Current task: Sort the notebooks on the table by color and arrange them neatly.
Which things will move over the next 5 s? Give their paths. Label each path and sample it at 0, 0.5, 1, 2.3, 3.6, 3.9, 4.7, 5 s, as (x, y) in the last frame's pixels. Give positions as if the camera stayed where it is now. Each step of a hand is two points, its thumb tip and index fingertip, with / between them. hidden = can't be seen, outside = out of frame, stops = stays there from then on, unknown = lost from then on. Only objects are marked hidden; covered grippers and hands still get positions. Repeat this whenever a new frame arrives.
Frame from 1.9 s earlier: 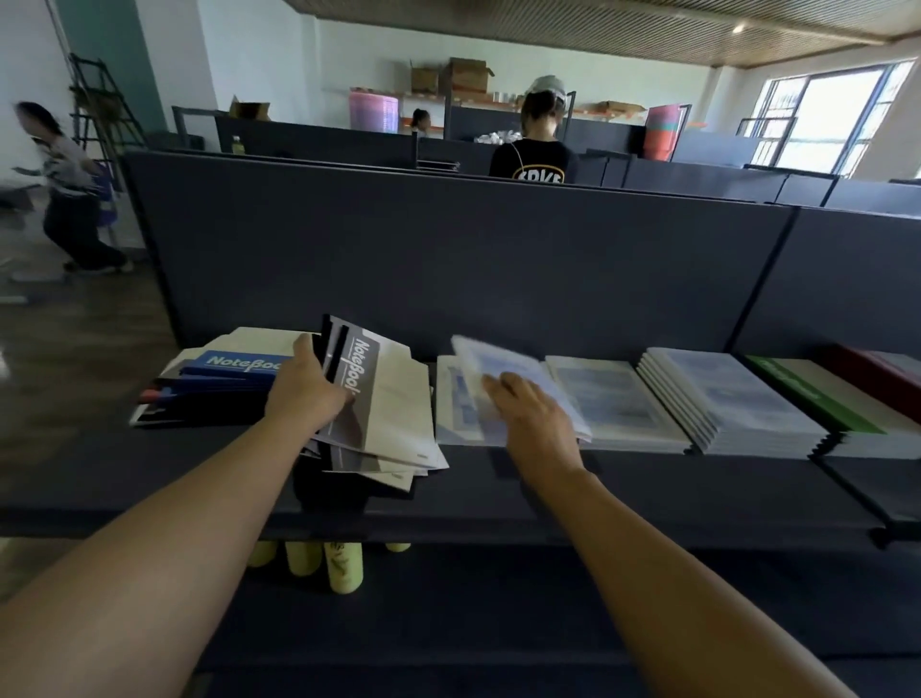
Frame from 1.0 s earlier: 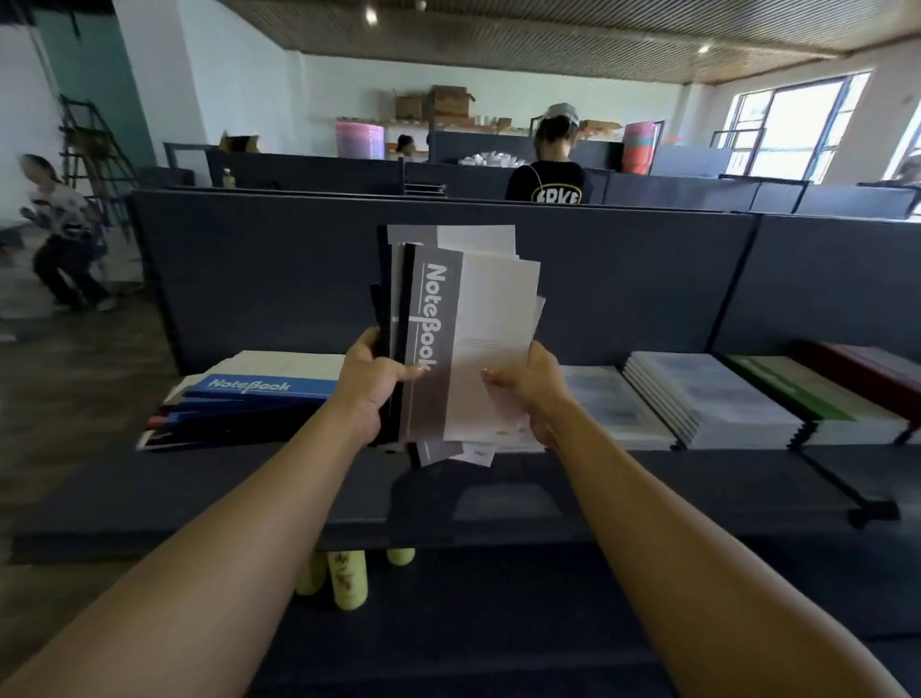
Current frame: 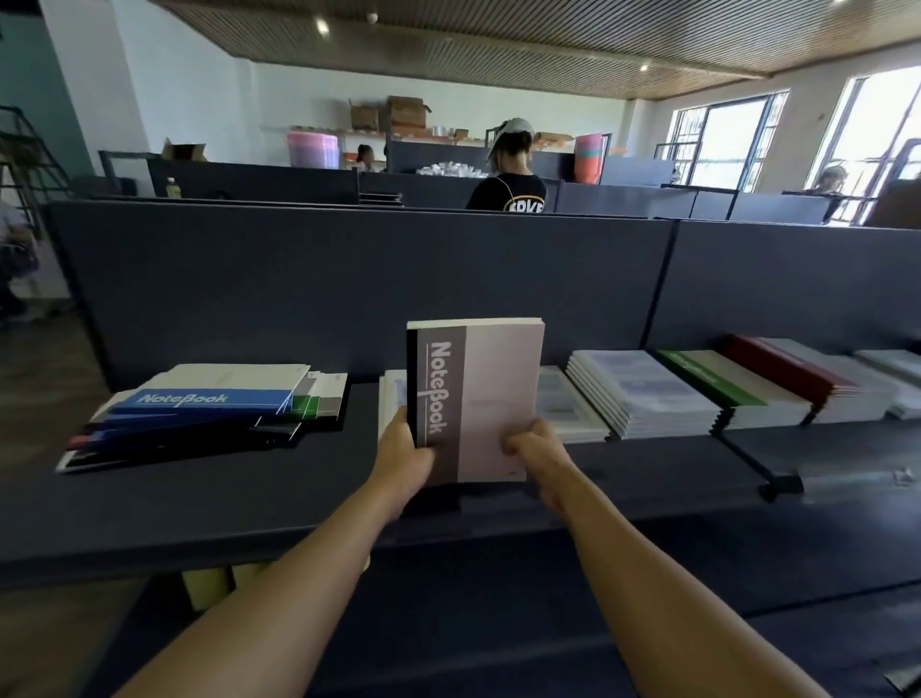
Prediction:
stack of gray-striped notebooks: (475, 400) (538, 425) (550, 432) stops
bunch of blue-striped notebooks: (216, 389) (216, 389) (216, 389) (215, 386) (185, 375) (269, 345) (889, 481) outside
left hand: (443, 441)/(441, 405) (517, 445)/(491, 424) (414, 449)/(426, 418) (208, 385)/(204, 365) (162, 369)/(150, 344) (202, 362)/(182, 329) (702, 487)/(675, 430) outside/(876, 480)
right hand: (506, 449)/(505, 428) (577, 443)/(572, 435) (591, 447)/(615, 414) (281, 415)/(268, 376) (220, 385)/(234, 389) (312, 407)/(288, 355) (920, 582)/(880, 481) outside

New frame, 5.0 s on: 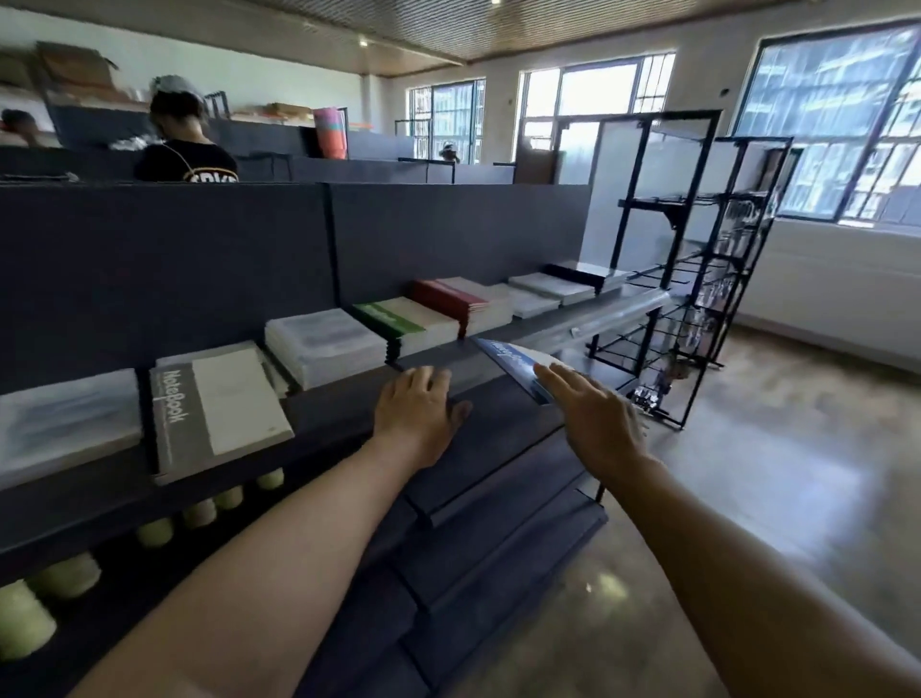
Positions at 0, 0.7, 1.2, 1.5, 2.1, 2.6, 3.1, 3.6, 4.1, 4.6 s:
bunch of blue-striped notebooks: (544, 370) (659, 310) (681, 276) (659, 272) (627, 249) (607, 266) (581, 271) (574, 276) stops
left hand: (464, 398)/(441, 365) (587, 325)/(571, 309) (640, 282)/(627, 292) (637, 258)/(651, 273) (622, 254)/(621, 244) (619, 277)/(603, 264) (592, 268)/(583, 268) (583, 272)/(571, 267) (582, 272)/(565, 271) (576, 323)/(551, 328)
right hand: (566, 425)/(541, 376) (683, 345)/(660, 309) (701, 299)/(680, 275) (681, 297)/(663, 271) (632, 258)/(646, 239) (633, 280)/(631, 272) (608, 266)/(601, 259) (605, 269)/(595, 265) (589, 275)/(577, 265) (574, 316)/(556, 314)

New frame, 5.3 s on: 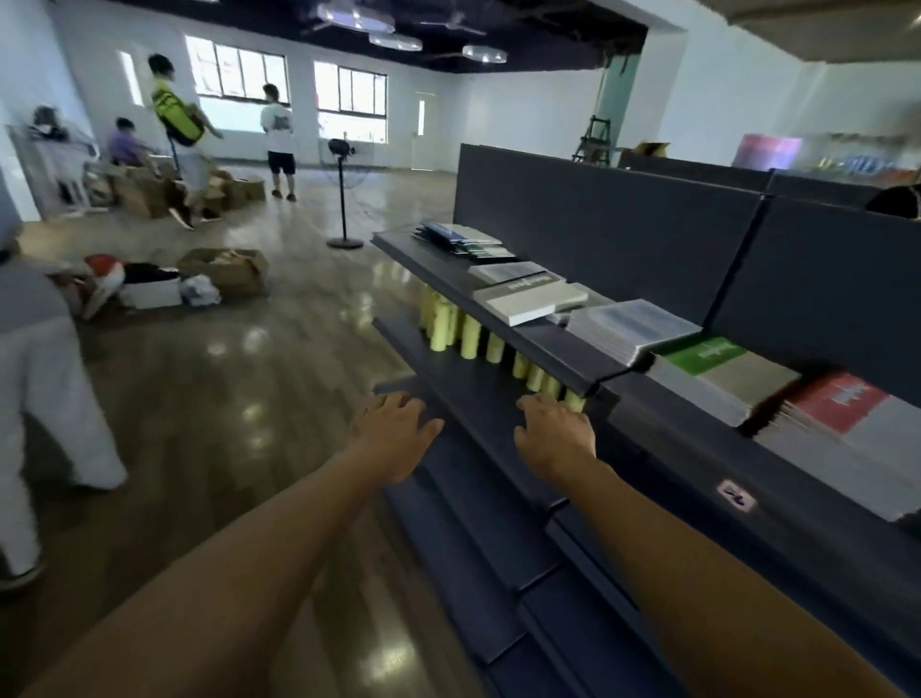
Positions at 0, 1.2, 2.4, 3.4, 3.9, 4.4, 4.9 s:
bunch of blue-striped notebooks: (458, 233) (458, 233) (459, 225) (457, 219) (501, 235) (568, 308) (756, 511)
left hand: (431, 417)/(420, 411) (389, 255)/(387, 252) (438, 235)/(440, 236) (446, 233)/(452, 235) (475, 250)/(487, 253) (520, 318)/(542, 321) (663, 448)/(697, 451)
right hand: (520, 424)/(522, 402) (442, 252)/(449, 250) (453, 239)/(470, 238) (464, 225)/(465, 204) (497, 271)/(505, 240) (548, 370)/(564, 319) (700, 597)/(753, 525)

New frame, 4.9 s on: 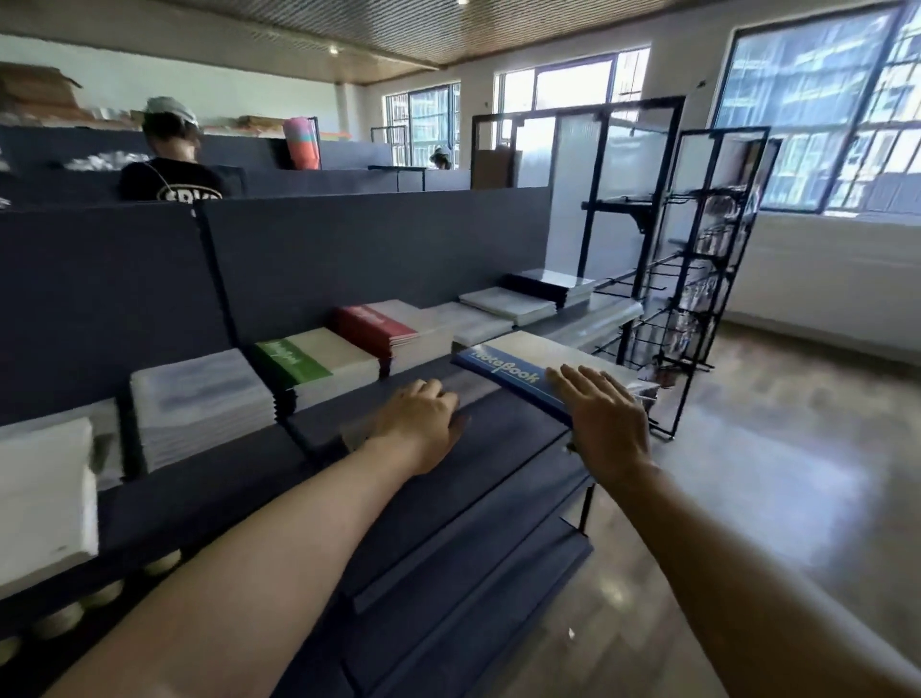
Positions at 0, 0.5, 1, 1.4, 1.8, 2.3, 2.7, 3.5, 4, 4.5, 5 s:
bunch of blue-striped notebooks: (547, 371) (586, 315) (620, 290) (591, 283) (591, 277) (583, 281) (575, 285) (559, 291) (556, 294) (549, 284) (528, 294)
gray-striped notebook: hidden hidden hidden hidden hidden hidden hidden (566, 286) (535, 308) (547, 325) (547, 325)
gray-striped notebook: hidden hidden hidden hidden hidden hidden hidden hidden (559, 260) (539, 278) (516, 306)
left hand: (470, 407)/(456, 394) (532, 343)/(516, 341) (605, 278)/(619, 295) (592, 278)/(586, 281) (588, 269)/(585, 263) (595, 276)/(592, 267) (586, 265)/(596, 266) (555, 280)/(540, 263) (521, 297)/(509, 290) (526, 275)/(509, 266) (510, 296)/(495, 286)
right hand: (573, 424)/(559, 375) (613, 353)/(600, 317) (638, 314)/(631, 292) (619, 323)/(611, 280) (608, 275)/(618, 267) (612, 279)/(610, 273) (609, 278)/(616, 278) (601, 282)/(603, 280) (599, 284)/(600, 285) (597, 274)/(601, 274) (579, 272)/(582, 268)

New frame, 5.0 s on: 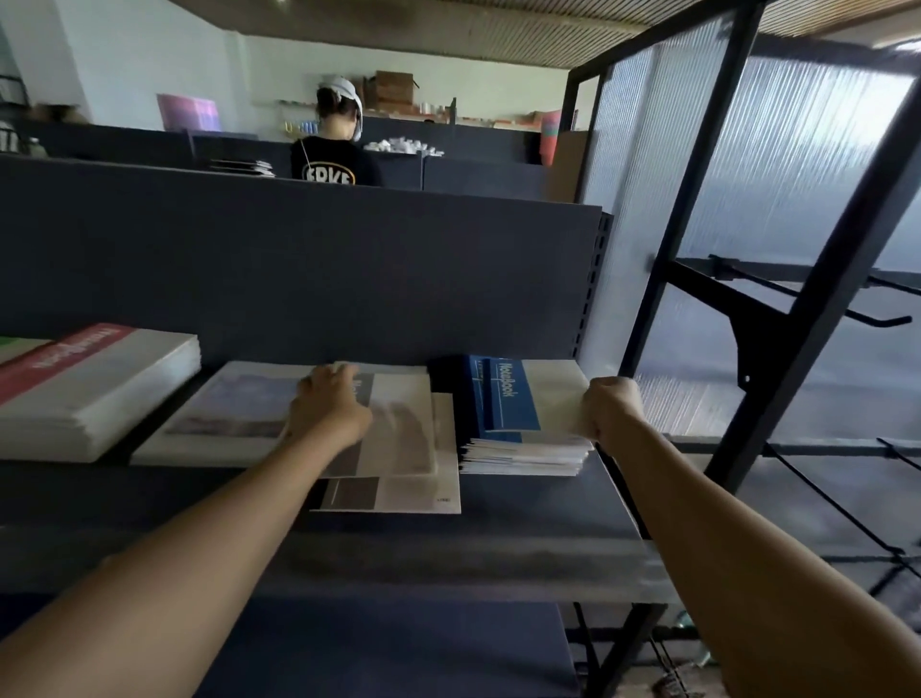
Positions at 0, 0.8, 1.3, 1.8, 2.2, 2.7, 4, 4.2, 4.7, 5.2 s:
bunch of blue-striped notebooks: (532, 397) (510, 395) stops
gray-striped notebook: (396, 492) (396, 492) (336, 393) outside outside outside outside stops
gray-striped notebook: (377, 420) (372, 422) (327, 385) outside outside outside outside stops
left hand: (357, 400)/(353, 369) (315, 390)/(326, 384) (184, 446)/(188, 453) outside outside outside outside outside outside outside
right hand: (597, 405)/(589, 400) (370, 483)/(372, 438) (352, 402)/(317, 370) outside outside outside outside outside outside outside

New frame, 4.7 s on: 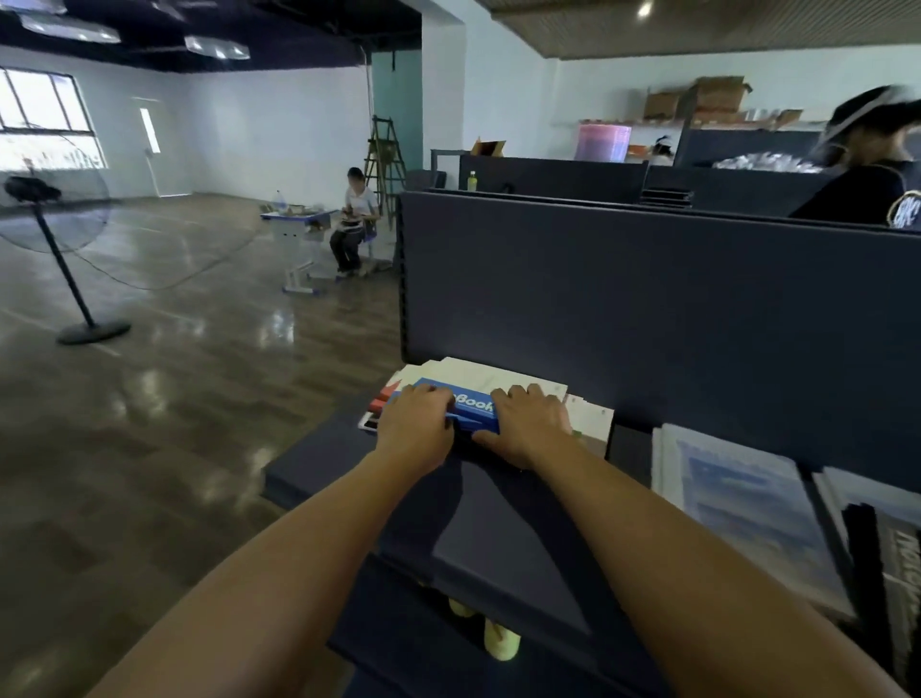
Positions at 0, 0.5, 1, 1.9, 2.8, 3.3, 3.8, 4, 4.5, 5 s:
bunch of blue-striped notebooks: (478, 396) (472, 391) (471, 388) (718, 439) hidden hidden hidden hidden hidden hidden
left hand: (444, 408)/(448, 397) (445, 371)/(443, 374) (450, 371)/(447, 377) (593, 402)/(588, 405) unknown
right hand: (471, 429)/(495, 395) (448, 420)/(485, 390) (458, 395)/(488, 405) (767, 532)/(724, 440) unknown

